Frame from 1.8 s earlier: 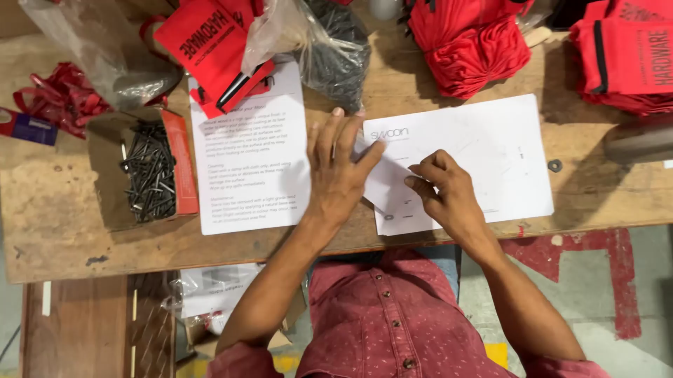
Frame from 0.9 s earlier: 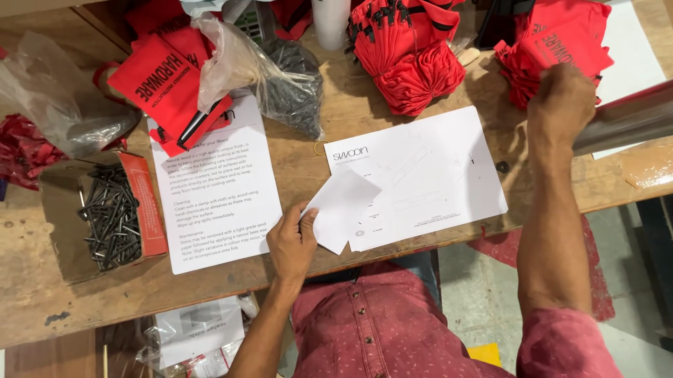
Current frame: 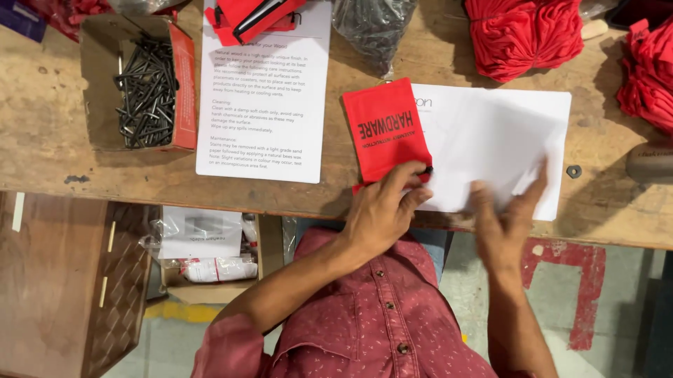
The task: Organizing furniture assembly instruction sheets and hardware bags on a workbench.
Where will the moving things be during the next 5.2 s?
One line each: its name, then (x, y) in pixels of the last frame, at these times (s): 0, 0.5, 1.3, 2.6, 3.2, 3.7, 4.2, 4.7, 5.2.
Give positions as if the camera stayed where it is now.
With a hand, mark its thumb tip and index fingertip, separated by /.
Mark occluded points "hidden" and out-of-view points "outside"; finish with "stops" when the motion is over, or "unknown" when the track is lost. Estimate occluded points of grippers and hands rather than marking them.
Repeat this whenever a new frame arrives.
folded white instruction sheets: (486, 147) (464, 159) (473, 142) (412, 202) (411, 204) (405, 213) (428, 204) (450, 186) hidden
red HARDWARE pouch: (387, 131) (405, 126) (380, 129) (389, 118) (395, 112) (390, 126) (401, 142) (385, 167) (326, 155)
left hand: (424, 187)/(417, 167) (429, 162)/(427, 158) (383, 189)/(376, 169) (413, 158)/(409, 153) (407, 166)/(420, 151) (408, 176)/(422, 164) (418, 193)/(435, 176) (441, 202)/(451, 182) (317, 197)/(267, 166)
right hand: (478, 186)/(539, 153) (453, 183)/(450, 176) (461, 158)/(456, 159) (421, 214)/(440, 168) (414, 211)/(432, 162) (411, 213)/(435, 161) (442, 207)/(437, 202) (437, 204)/(444, 187) (386, 174)/(410, 179)

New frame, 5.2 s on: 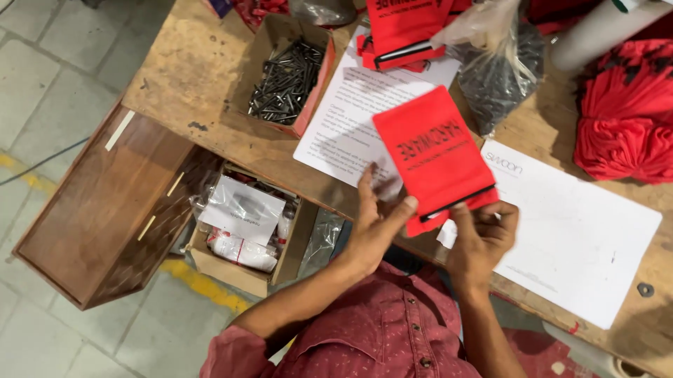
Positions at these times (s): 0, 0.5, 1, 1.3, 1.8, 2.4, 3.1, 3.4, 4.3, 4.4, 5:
red HARDWARE pouch: (434, 158) (420, 21) (415, 55) stops
wood care text sheet: (357, 121) (357, 121) (357, 121) (357, 121) (384, 122) (381, 121) (409, 167) (442, 191) (385, 209) (457, 211) (473, 175)
Swoon assembly diagram sheet: (563, 231) (563, 231) (563, 231) (563, 231) (563, 231) (561, 232) (560, 232) (570, 239) (469, 227) (492, 210) (534, 194)
left hand: (404, 193)/(368, 154) (383, 40)/(357, 11) (399, 211)/(403, 172) (386, 191)/(396, 182) (393, 185)/(380, 172) (390, 179)/(386, 172) (399, 252)/(401, 249) (410, 274)/(420, 270) (350, 221)/(352, 208) (366, 200)/(363, 183) (422, 172)/(423, 161)
right hand: (461, 202)/(482, 214) (455, 224)/(470, 216) (490, 257)/(495, 248) (480, 261)/(488, 245) (432, 231)/(481, 215) (464, 239)/(470, 239) (585, 276)/(586, 280) (465, 275)/(474, 276) (498, 223)/(556, 178) (544, 213)/(561, 202) (531, 220)/(557, 204)

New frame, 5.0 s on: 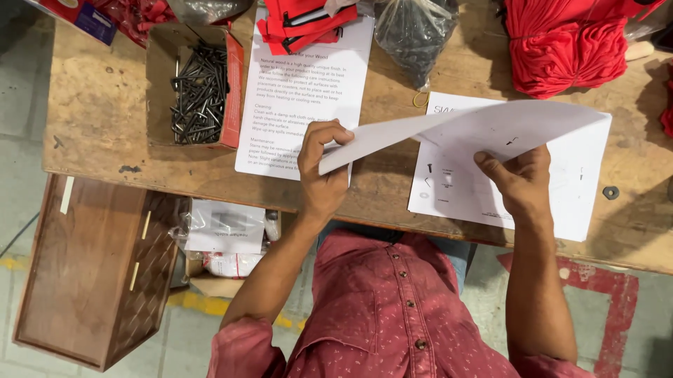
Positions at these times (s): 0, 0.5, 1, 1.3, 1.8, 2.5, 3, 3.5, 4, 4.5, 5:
Swoon assembly diagram sheet: (473, 129) (437, 142) (451, 139) (403, 152) (400, 158) (400, 158) (398, 158) (391, 156) (401, 155) (413, 151) (427, 152)
left hand: (351, 147)/(345, 136) (349, 131)/(350, 112) (348, 133)/(347, 118) (346, 132)/(353, 125) (344, 133)/(350, 117) (352, 132)/(352, 120) (351, 131)/(352, 120) (349, 128)/(351, 117) (347, 128)/(348, 115) (351, 128)/(351, 114) (388, 90)/(399, 76)
right hand: (479, 156)/(499, 131) (509, 157)/(520, 137) (499, 180)/(514, 153) (454, 200)/(430, 176) (449, 201)/(422, 191) (442, 206)/(417, 196) (443, 206)/(417, 196) (394, 175)/(399, 140) (416, 124)/(422, 96) (462, 191)/(464, 170) (467, 159)/(461, 162)

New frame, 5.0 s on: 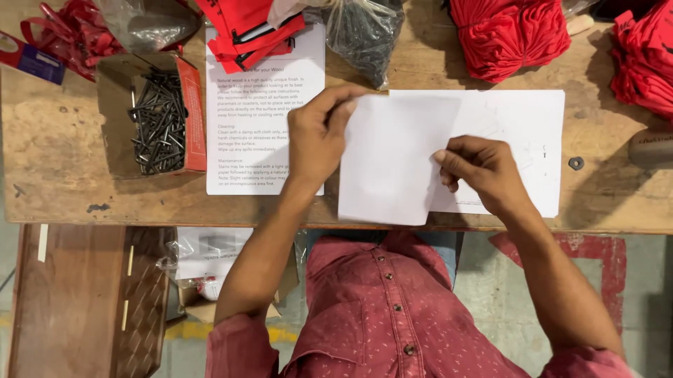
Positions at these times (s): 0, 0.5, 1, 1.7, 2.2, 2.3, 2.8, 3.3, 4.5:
Swoon assembly diagram sheet: (397, 160) (427, 125) (398, 147) (401, 139) (404, 131) (400, 129) (395, 130) (415, 147) (394, 159)
left hand: (350, 104)/(360, 88) (437, 215)/(430, 175) (400, 218)/(394, 191) (403, 212)/(401, 186) (416, 189)/(410, 182) (412, 183)/(425, 166) (427, 156)/(437, 124) (418, 125)/(399, 80) (359, 151)/(355, 145)
right hand: (439, 161)/(435, 164) (454, 158)/(461, 159) (442, 180)/(417, 141) (436, 172)/(402, 141) (456, 168)/(455, 123) (475, 158)/(468, 123) (455, 178)/(444, 153) (446, 171)/(445, 145) outside

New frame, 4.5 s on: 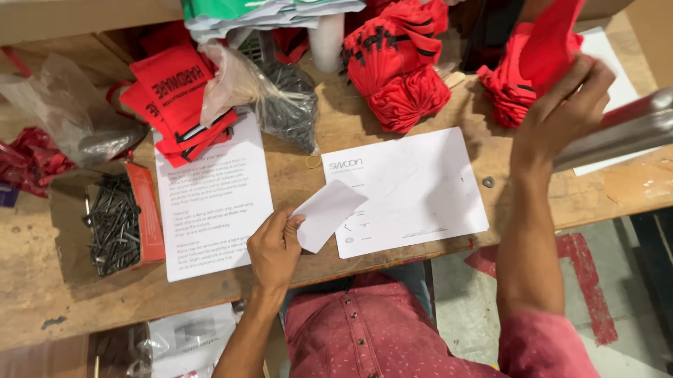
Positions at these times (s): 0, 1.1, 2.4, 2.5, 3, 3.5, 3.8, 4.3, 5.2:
Swoon assembly diagram sheet: (328, 214) (390, 189) (376, 247) (383, 243) (370, 238) (361, 248) (362, 248) (362, 249) (361, 242)
red HARDWARE pouch: (551, 44) (310, 173) (318, 180) (316, 180) (316, 178) (311, 175) (317, 172) stops
left hand: (297, 215)/(293, 211) (360, 194)/(355, 186) (340, 217)/(339, 210) (339, 216)/(339, 209) (341, 217)/(339, 220) (351, 202)/(349, 198) (354, 208)/(353, 201) (347, 204)/(348, 195) (339, 212)/(348, 195)
right hand: (581, 68)/(572, 64) (399, 202)/(389, 197) (384, 255)/(399, 204) (390, 248)/(409, 203) (380, 241)/(396, 203) (367, 247)/(368, 207) (368, 233)/(371, 207) (368, 222)/(381, 238) (369, 215)/(371, 223)

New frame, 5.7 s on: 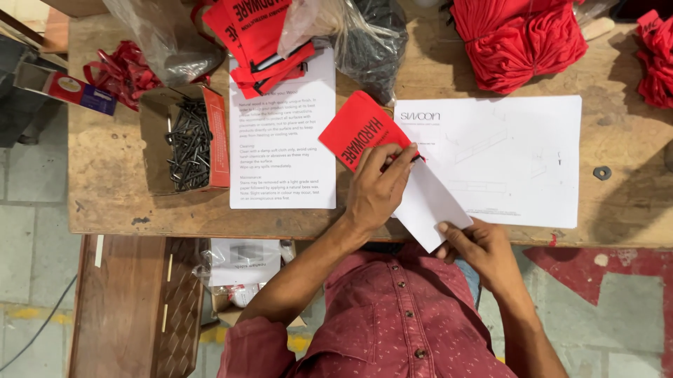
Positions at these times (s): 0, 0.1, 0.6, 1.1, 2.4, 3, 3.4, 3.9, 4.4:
Swoon assembly diagram sheet: (429, 205) (428, 206) (428, 204) (455, 201) hidden hidden hidden hidden hidden
red HARDWARE pouch: (365, 134) (364, 133) (378, 124) (415, 137) (394, 171) (259, 107) (261, 11) hidden hidden
wood care text sheet: (283, 136) (283, 136) (283, 136) (283, 136) (283, 136) (283, 136) (283, 136) (283, 136) (291, 152)
left hand: (410, 166)/(415, 143) (410, 165)/(418, 146) (389, 186)/(390, 169) (420, 202)/(426, 182) (398, 215)/(406, 202) (286, 152)/(268, 139) (299, 127)/(268, 101) (324, 204)/(326, 194) (319, 199)/(310, 190)
right hand: (444, 228)/(437, 232) (441, 229)/(436, 238) (442, 220)/(434, 221) (448, 208)/(444, 208) (413, 201)/(413, 174) (393, 213)/(392, 194) (413, 216)/(412, 202) (439, 220)/(442, 211) (437, 214)/(437, 206)

